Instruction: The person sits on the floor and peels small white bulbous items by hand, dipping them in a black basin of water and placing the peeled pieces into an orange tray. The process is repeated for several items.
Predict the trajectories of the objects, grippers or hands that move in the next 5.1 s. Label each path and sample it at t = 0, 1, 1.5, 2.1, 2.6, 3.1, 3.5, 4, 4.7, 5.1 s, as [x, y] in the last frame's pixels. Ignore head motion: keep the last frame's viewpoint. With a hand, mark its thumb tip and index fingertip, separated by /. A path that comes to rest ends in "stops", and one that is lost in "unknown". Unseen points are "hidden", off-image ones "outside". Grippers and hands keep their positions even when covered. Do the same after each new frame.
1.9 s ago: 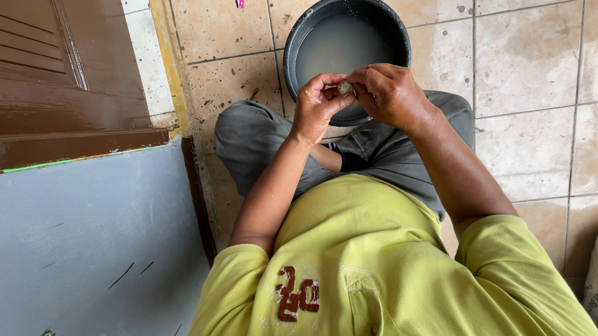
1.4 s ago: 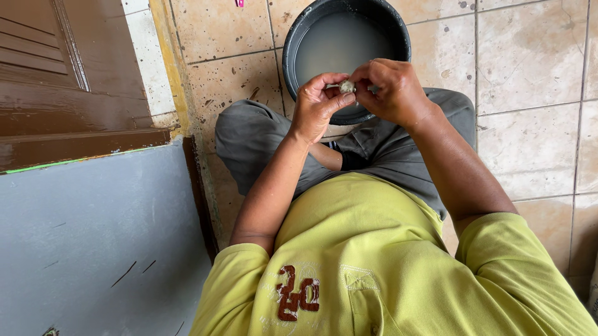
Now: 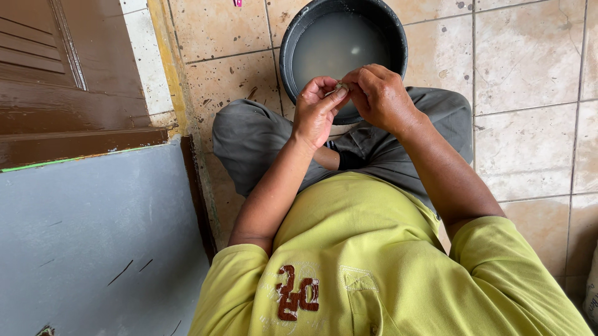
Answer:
small white peeled quail egg: [342, 89] [362, 19] [352, 32] [340, 55] [368, 81] [388, 85] [357, 61] [362, 45] [350, 64] [355, 69]
left hand: [339, 91]/[335, 85] [347, 18]/[355, 10] [343, 30]/[348, 18] [342, 62]/[336, 24] [367, 88]/[364, 46] [380, 93]/[375, 58] [357, 70]/[356, 49] [353, 56]/[358, 40] [355, 73]/[352, 53] [357, 79]/[354, 54]
right hand: [349, 87]/[350, 82] [375, 10]/[375, 9] [366, 19]/[364, 19] [354, 52]/[351, 48] [383, 73]/[375, 74] [404, 77]/[404, 76] [378, 63]/[380, 59] [379, 49]/[379, 39] [360, 59]/[363, 50] [366, 64]/[369, 59]

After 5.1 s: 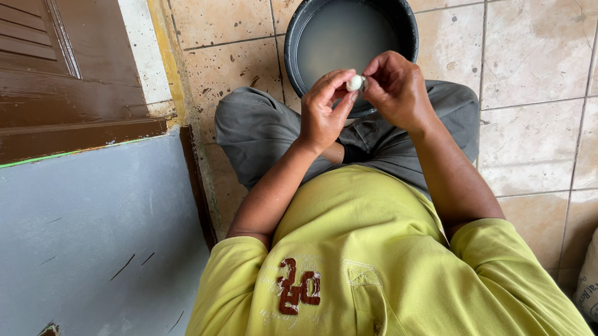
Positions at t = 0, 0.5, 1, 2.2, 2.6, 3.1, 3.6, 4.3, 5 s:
small white peeled quail egg: [354, 83] [346, 84] [352, 91] [341, 97] [348, 99] [346, 84] hidden hidden hidden
left hand: [356, 93]/[354, 71] [344, 89]/[351, 70] [354, 98]/[355, 79] [351, 101]/[341, 93] [355, 104]/[348, 94] [335, 85]/[348, 72] [391, 84]/[389, 55] [349, 52]/[353, 34] [343, 77]/[348, 69]
right hand: [365, 79]/[368, 74] [379, 68]/[378, 67] [363, 83]/[363, 77] [353, 100]/[351, 92] [360, 97]/[361, 91] [386, 72]/[372, 64] [392, 57]/[381, 58] outside [411, 29]/[403, 21]

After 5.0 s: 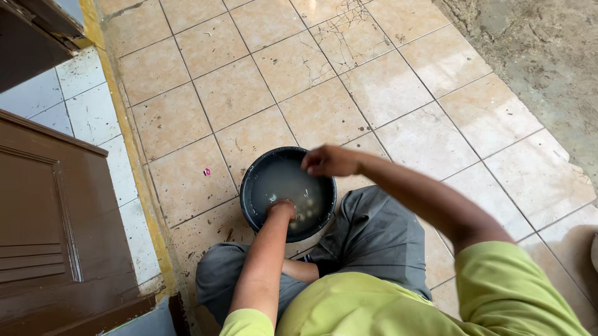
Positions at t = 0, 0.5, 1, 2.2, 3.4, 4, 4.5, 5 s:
small speckled quail egg: hidden hidden [284, 206] hidden [266, 211] [290, 198] [284, 207] [279, 207]
left hand: [288, 212]/[292, 205] [289, 209]/[294, 199] [289, 209]/[283, 199] [263, 215]/[260, 210] [265, 208]/[264, 201] [289, 207]/[290, 195] [289, 212]/[282, 202] [274, 214]/[276, 201]
right hand: [308, 173]/[302, 170] [286, 199]/[285, 199] [333, 126]/[327, 128] [275, 234]/[277, 230] [278, 238]/[279, 234] [295, 199]/[294, 199] [291, 209]/[287, 201] [294, 196]/[290, 194]

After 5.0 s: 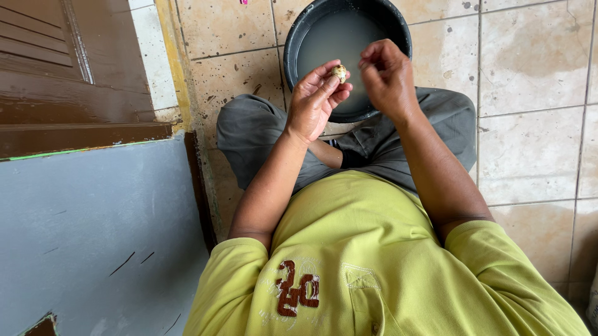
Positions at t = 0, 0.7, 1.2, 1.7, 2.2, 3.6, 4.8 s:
small speckled quail egg: [340, 73] [347, 78] [346, 78] [336, 73] [340, 83] [348, 90] [346, 89]
left hand: [332, 79]/[340, 64] [346, 84]/[345, 72] [338, 85]/[344, 65] [330, 80]/[334, 62] [343, 90]/[341, 77] [347, 97]/[345, 84] [339, 95]/[342, 81]
right hand: [364, 64]/[362, 60] [355, 79]/[353, 71] [360, 74]/[359, 70] [345, 75]/[344, 74] [348, 84]/[345, 77] [353, 90]/[354, 83] [354, 85]/[355, 81]

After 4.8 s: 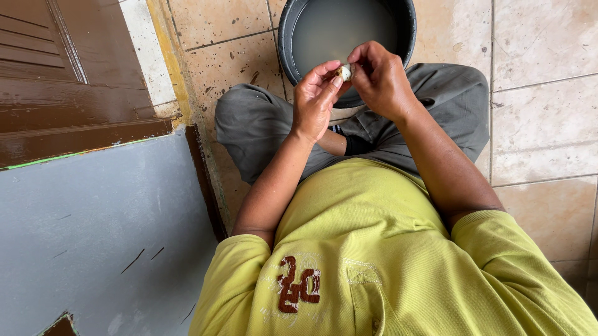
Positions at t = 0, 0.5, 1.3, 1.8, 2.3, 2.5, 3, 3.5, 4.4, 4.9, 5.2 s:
left hand: [338, 79]/[340, 64] [341, 77]/[337, 62] [325, 74]/[332, 58] [337, 78]/[338, 66] [332, 75]/[340, 66] [327, 74]/[331, 63] [333, 76]/[333, 64] [332, 74]/[338, 63] [343, 87]/[346, 69] [340, 85]/[343, 61] [335, 83]/[342, 66]
right hand: [353, 67]/[354, 63] [350, 64]/[348, 63] [372, 53]/[362, 48] [350, 70]/[347, 64] [355, 65]/[352, 62] [368, 56]/[360, 54] [348, 65]/[346, 66] [354, 64]/[357, 59] [347, 71]/[346, 69] [350, 63]/[348, 65] [366, 47]/[361, 47]

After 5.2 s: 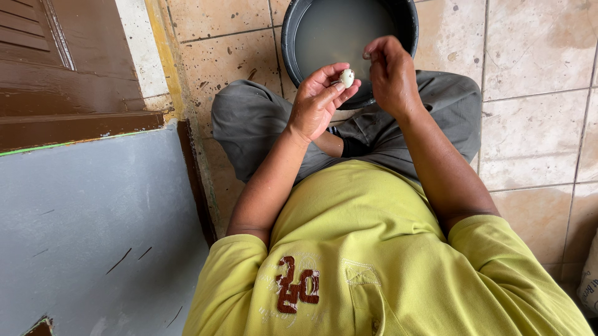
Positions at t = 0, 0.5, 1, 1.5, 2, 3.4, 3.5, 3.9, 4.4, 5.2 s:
small speckled quail egg: [347, 78] [345, 79] [348, 79] [349, 81] [358, 88] [363, 28] [358, 30] [338, 43] [344, 58] [350, 64]
left hand: [341, 84]/[348, 67] [343, 86]/[342, 69] [347, 87]/[349, 69] [350, 88]/[348, 71] [361, 96]/[359, 79] [359, 35]/[363, 23] [354, 35]/[359, 23] [334, 44]/[337, 33] [339, 64]/[340, 50] [350, 73]/[351, 56]
right hand: [374, 49]/[368, 49] [352, 70]/[349, 70] [357, 72]/[355, 68] [357, 75]/[349, 75] [367, 83]/[365, 79] [373, 23]/[376, 16] [366, 24]/[371, 16] [362, 27]/[358, 25] [353, 52]/[352, 48] [357, 61]/[361, 55]

